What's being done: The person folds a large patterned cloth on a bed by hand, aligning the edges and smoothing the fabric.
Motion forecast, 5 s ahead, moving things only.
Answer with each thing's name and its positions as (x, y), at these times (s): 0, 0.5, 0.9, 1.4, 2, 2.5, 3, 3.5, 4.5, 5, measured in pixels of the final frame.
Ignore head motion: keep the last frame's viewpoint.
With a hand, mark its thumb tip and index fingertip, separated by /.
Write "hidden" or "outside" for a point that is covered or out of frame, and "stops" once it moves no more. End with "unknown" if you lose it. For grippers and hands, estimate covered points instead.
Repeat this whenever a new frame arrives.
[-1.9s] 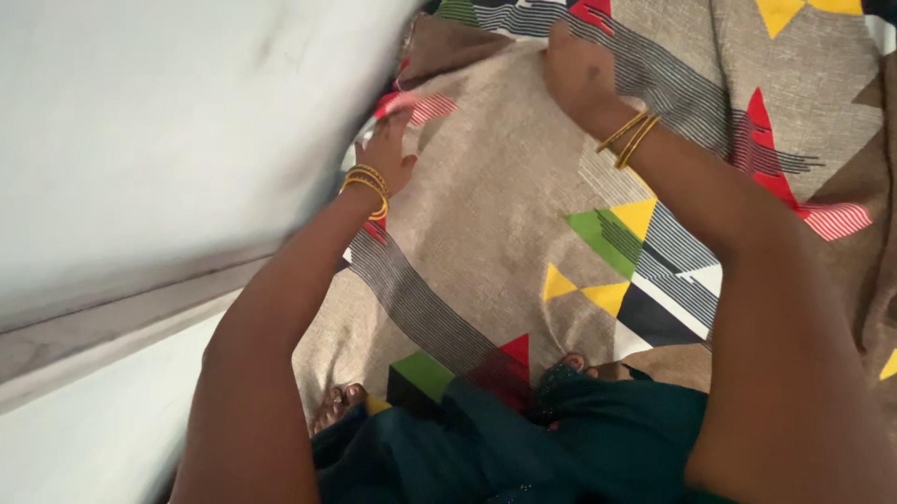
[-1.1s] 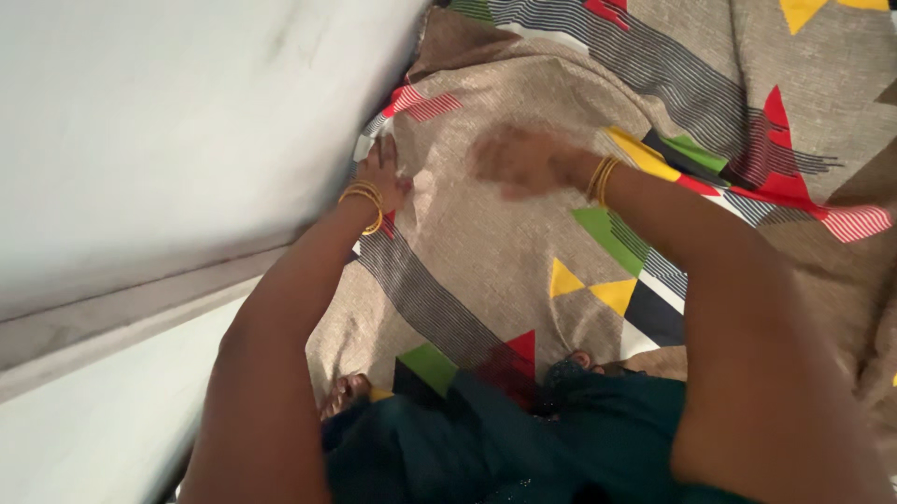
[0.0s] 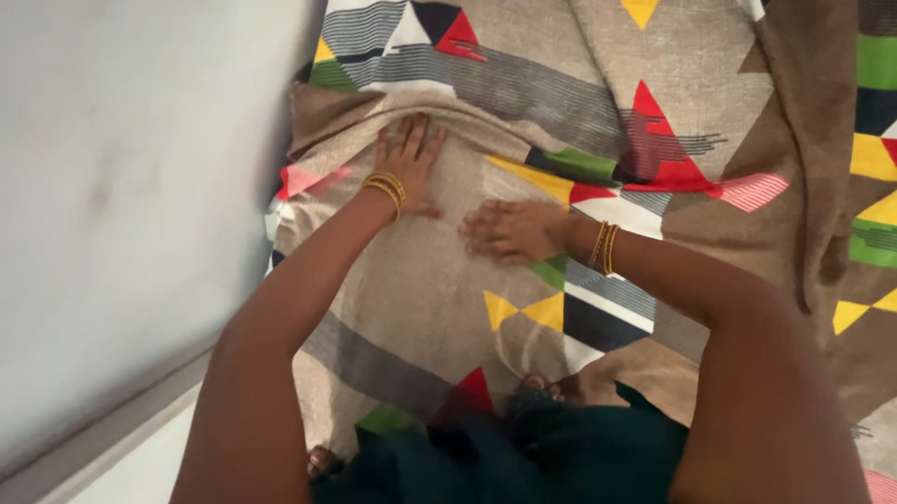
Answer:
brown geometric-patterned bedsheet: (575, 203) (586, 182) (583, 175) (583, 164) (585, 150) (579, 144) (551, 161) (536, 169) (528, 156) (555, 156)
left hand: (438, 215)/(441, 131) (433, 222)/(434, 136) (433, 222)/(431, 137) (431, 222)/(429, 137) (434, 223)/(433, 138) (437, 224)/(438, 140) (402, 151)/(414, 131) (334, 103)/(316, 89) (352, 21)/outside (400, 118)/(383, 64)
right hand: (497, 265)/(466, 244) (491, 223)/(471, 190) (493, 223)/(473, 190) (491, 221)/(472, 188) (493, 222)/(473, 190) (497, 222)/(476, 193) (477, 199)/(475, 188) (434, 81)/(451, 75) outside (432, 229)/(411, 204)

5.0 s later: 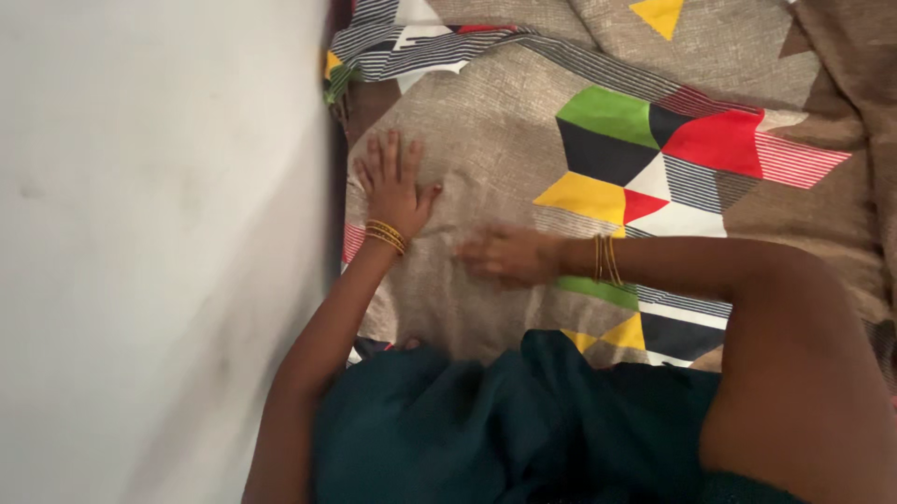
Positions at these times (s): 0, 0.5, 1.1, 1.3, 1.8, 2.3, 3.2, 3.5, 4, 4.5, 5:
brown geometric-patterned bedsheet: (603, 189) (637, 187) (682, 195) (704, 176) (742, 177) (722, 170) (710, 135) (723, 145) (699, 116) (658, 113) (675, 92)
left hand: (436, 182)/(410, 137) (436, 178)/(419, 134) (538, 212)/(546, 153) (548, 206)/(546, 135) (543, 208)/(536, 139) (523, 208)/(520, 136) (530, 211)/(535, 151) (541, 183)/(549, 163) (570, 4)/outside (579, 5)/outside (577, 3)/outside
right hand: (494, 284)/(467, 263) (502, 212)/(479, 176) (608, 283)/(574, 267) (628, 201)/(607, 169) (637, 181)/(630, 146) (642, 174)/(639, 140) (639, 162)/(640, 129) (642, 161)/(646, 133) (638, 95)/(650, 90) (637, 67)/(653, 89) (637, 39)/(657, 75)

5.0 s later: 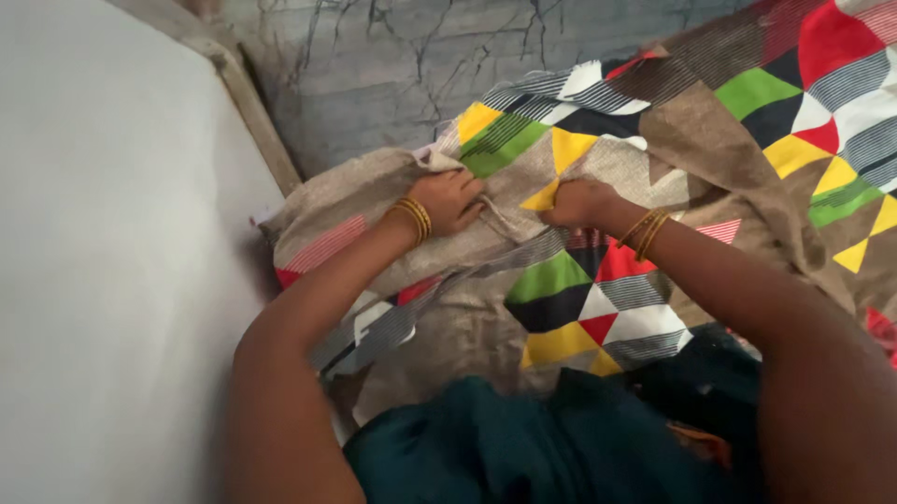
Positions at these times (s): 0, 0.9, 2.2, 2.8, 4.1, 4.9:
brown geometric-patterned bedsheet: (596, 252) (543, 253) (534, 243) (541, 253) (685, 215) (718, 208)
left hand: (481, 209)/(477, 190) (333, 287)/(304, 273) (281, 222)/(233, 197) (298, 240)/(243, 210) (586, 195)/(606, 164) (611, 195)/(626, 155)
right hand: (543, 213)/(572, 229) (542, 218)/(568, 215) (495, 112)/(483, 89) (490, 150)/(482, 132) (721, 98)/(723, 103) (767, 53)/(767, 66)

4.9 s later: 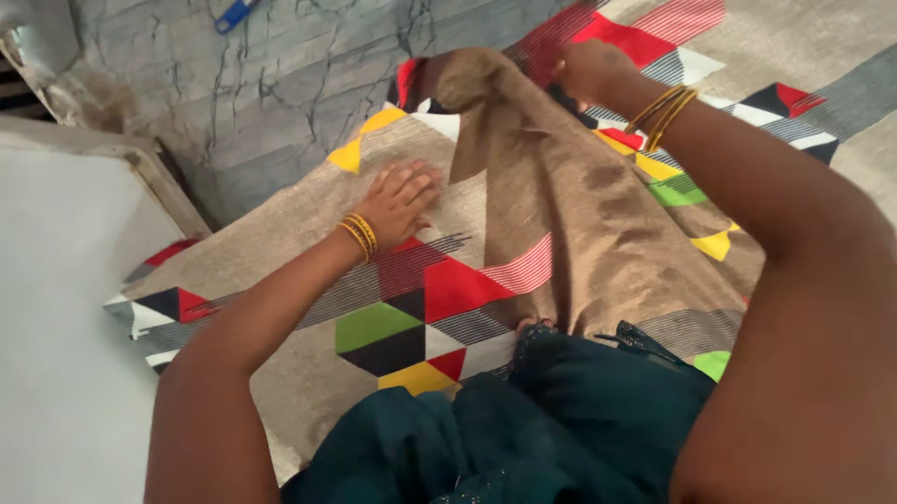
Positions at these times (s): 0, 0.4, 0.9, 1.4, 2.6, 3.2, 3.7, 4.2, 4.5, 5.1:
brown geometric-patterned bedsheet: (540, 224) (568, 214) (587, 196) hidden (637, 233) (676, 292) (662, 306) (666, 298) (680, 267) (684, 275)
left hand: (429, 227)/(436, 187) (466, 210)/(489, 176) (469, 189)/(474, 154) (467, 193)/(472, 161) (468, 184)/(474, 150) (582, 159)/(604, 130) (592, 154)/(622, 109) (596, 151)/(624, 106) (603, 148)/(635, 106) (626, 130)/(656, 101)
right hand: (545, 68)/(562, 77) (512, 84)/(517, 52) (511, 50)/(510, 42) unknown

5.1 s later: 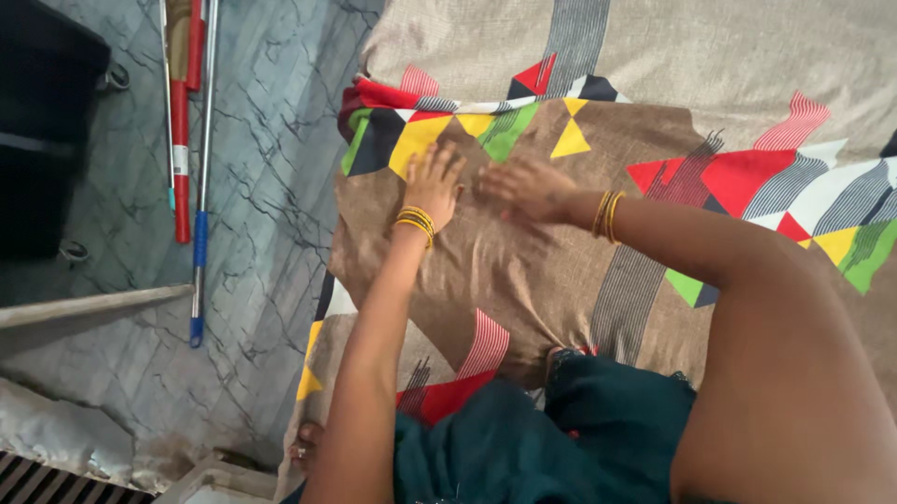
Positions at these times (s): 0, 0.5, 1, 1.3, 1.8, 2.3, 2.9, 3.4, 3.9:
brown geometric-patterned bedsheet: (596, 238) (598, 207) (598, 215) (595, 232) (592, 225) (613, 201) (624, 170) (604, 156) (605, 135)
left hand: (460, 187)/(458, 155) (460, 160)/(462, 130) (453, 163)/(458, 134) (448, 172)/(450, 129) (443, 168)/(441, 130) (448, 166)/(449, 132) (439, 108)/(438, 94) (407, 122)/(402, 101) (410, 43)/(389, 37)
right hand: (503, 218)/(483, 181) (499, 179)/(475, 151) (495, 166)/(477, 151) (492, 158)/(478, 150) (495, 149)/(478, 140) (537, 103)/(531, 83) (542, 114)/(547, 76) (553, 107)/(549, 98) (552, 28)/(564, 27)

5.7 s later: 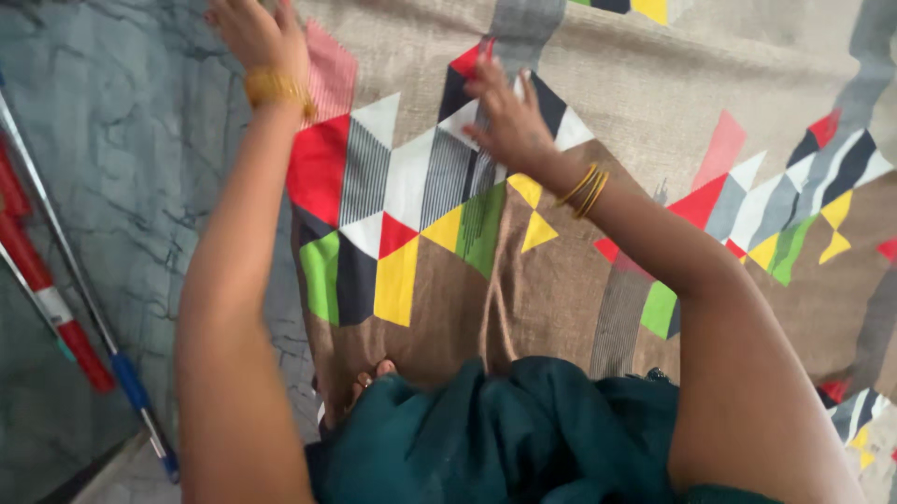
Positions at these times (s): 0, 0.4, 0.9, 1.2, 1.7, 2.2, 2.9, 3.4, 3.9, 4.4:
brown geometric-patterned bedsheet: (568, 224) (560, 209) (569, 151) (567, 141) (582, 144) (614, 171) (610, 173) (610, 156) (608, 143) (611, 136)
left hand: (289, 25)/outside (381, 153)/(399, 112) (358, 103)/(364, 58) (361, 101)/(365, 55) (356, 97)/(364, 53) (353, 101)/(364, 59) stops
right hand: (460, 134)/(464, 88) (454, 148)/(443, 110) (456, 148)/(444, 115) (458, 143)/(448, 111) stops

